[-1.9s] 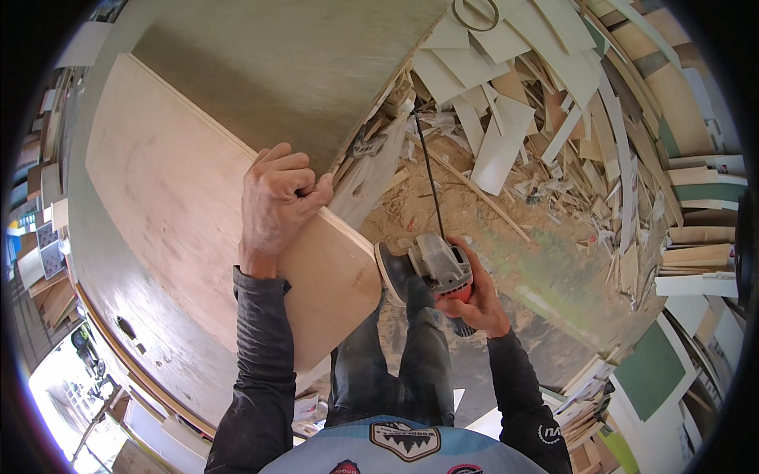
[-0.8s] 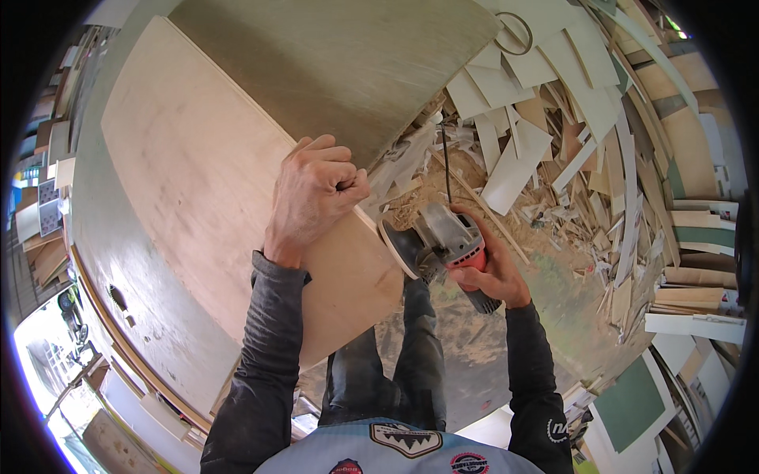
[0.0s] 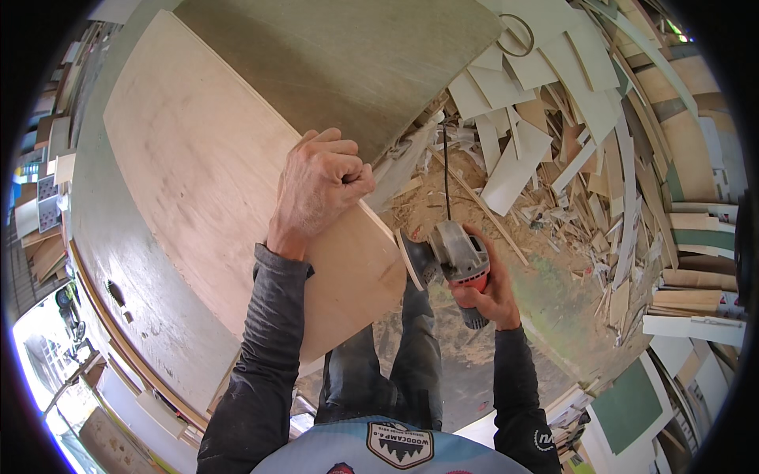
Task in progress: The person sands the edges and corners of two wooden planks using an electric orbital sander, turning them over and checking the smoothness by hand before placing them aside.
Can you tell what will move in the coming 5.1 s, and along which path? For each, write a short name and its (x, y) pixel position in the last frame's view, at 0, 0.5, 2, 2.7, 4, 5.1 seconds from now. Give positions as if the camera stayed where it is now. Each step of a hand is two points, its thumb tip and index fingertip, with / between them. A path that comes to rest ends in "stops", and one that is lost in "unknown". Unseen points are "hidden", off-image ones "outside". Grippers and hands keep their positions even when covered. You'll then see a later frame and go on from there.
red and black electric sander: (459, 261) (457, 271) (445, 292) (438, 301) (414, 319) (384, 331)
right hand: (454, 293)/(467, 227) (446, 303)/(466, 239) (431, 317)/(461, 266) (419, 325)/(456, 277) (390, 336)/(438, 302) (352, 337)/(404, 318)

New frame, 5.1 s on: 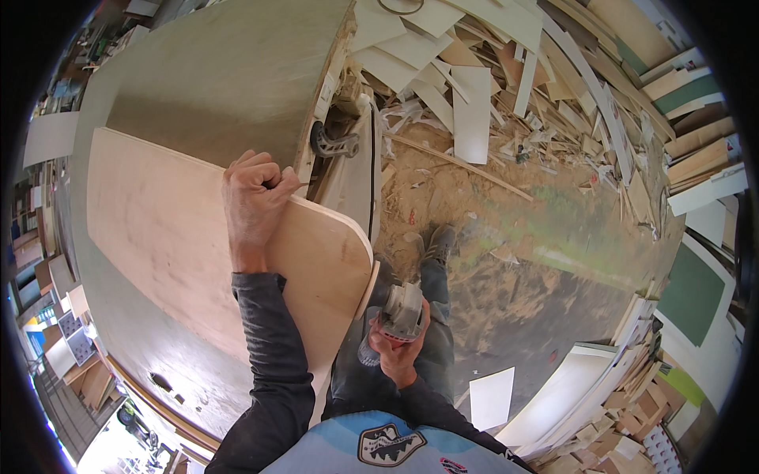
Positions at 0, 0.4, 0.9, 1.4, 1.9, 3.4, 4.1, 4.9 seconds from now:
red and black electric sander: (400, 318) (391, 322) (397, 314) (488, 278) (578, 262) outside outside (258, 20)
light plywood plank with a rounded corner: (202, 243) (200, 244) (200, 243) (195, 232) (184, 249) stops
left hand: (290, 173)/(267, 189) (286, 172)/(261, 189) (287, 171)/(263, 189) (294, 169)/(270, 190) (372, 260)/(355, 220) (507, 48)/(489, 90) (446, 8)/(451, 45) (375, 14)/(348, 50)
right hand: (371, 335)/(415, 297) (362, 341)/(407, 304) (367, 330)/(415, 293) (472, 282)/(503, 264) (574, 245)/(575, 239) outside outside/(324, 3) (304, 54)/(306, 39)

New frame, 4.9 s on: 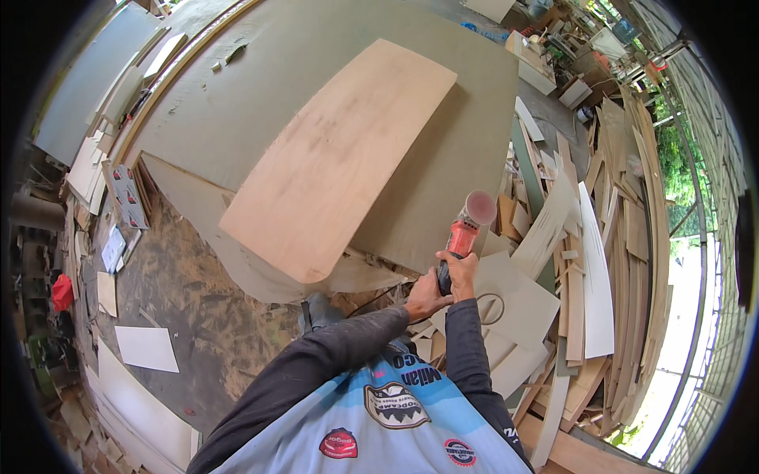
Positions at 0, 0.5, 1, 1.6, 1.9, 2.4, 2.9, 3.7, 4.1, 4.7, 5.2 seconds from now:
red and black electric sander: (464, 237) (471, 216) (471, 212) (474, 217) stops
light plywood plank with a rounded corner: (342, 154) (342, 154) (342, 154) (336, 151) (336, 152) (315, 146) (319, 149) (318, 146) (323, 149) stops
left hand: (455, 298)/(436, 278) (327, 292)/(328, 287) (263, 295)/(268, 293) (266, 244)/(275, 246) (266, 244)/(275, 245) (234, 220)/(239, 226) (208, 196)/(211, 188) (203, 199)/(207, 193) (207, 197)/(211, 191) stops
right hand: (439, 252)/(452, 253) (450, 229)/(468, 235) (447, 231)/(475, 232) (450, 250)/(484, 253) (435, 259)/(469, 259) (378, 258)/(404, 254) (329, 310)/(331, 311) (331, 292)/(339, 292) (290, 257)/(295, 267) (290, 257)/(297, 266) (323, 313)/(330, 310)

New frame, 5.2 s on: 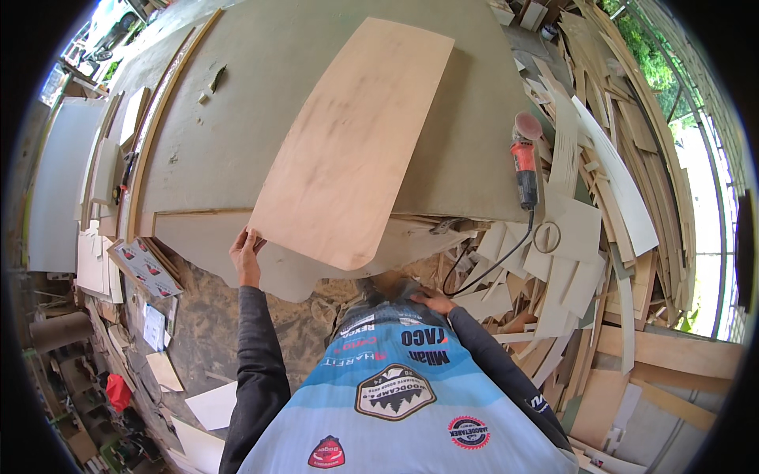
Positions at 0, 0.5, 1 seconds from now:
left hand: (250, 230)/(252, 223) (251, 252)/(243, 255) (346, 329)/(342, 330)
right hand: (412, 296)/(414, 290) (428, 304)/(422, 301) (427, 307)/(422, 305)

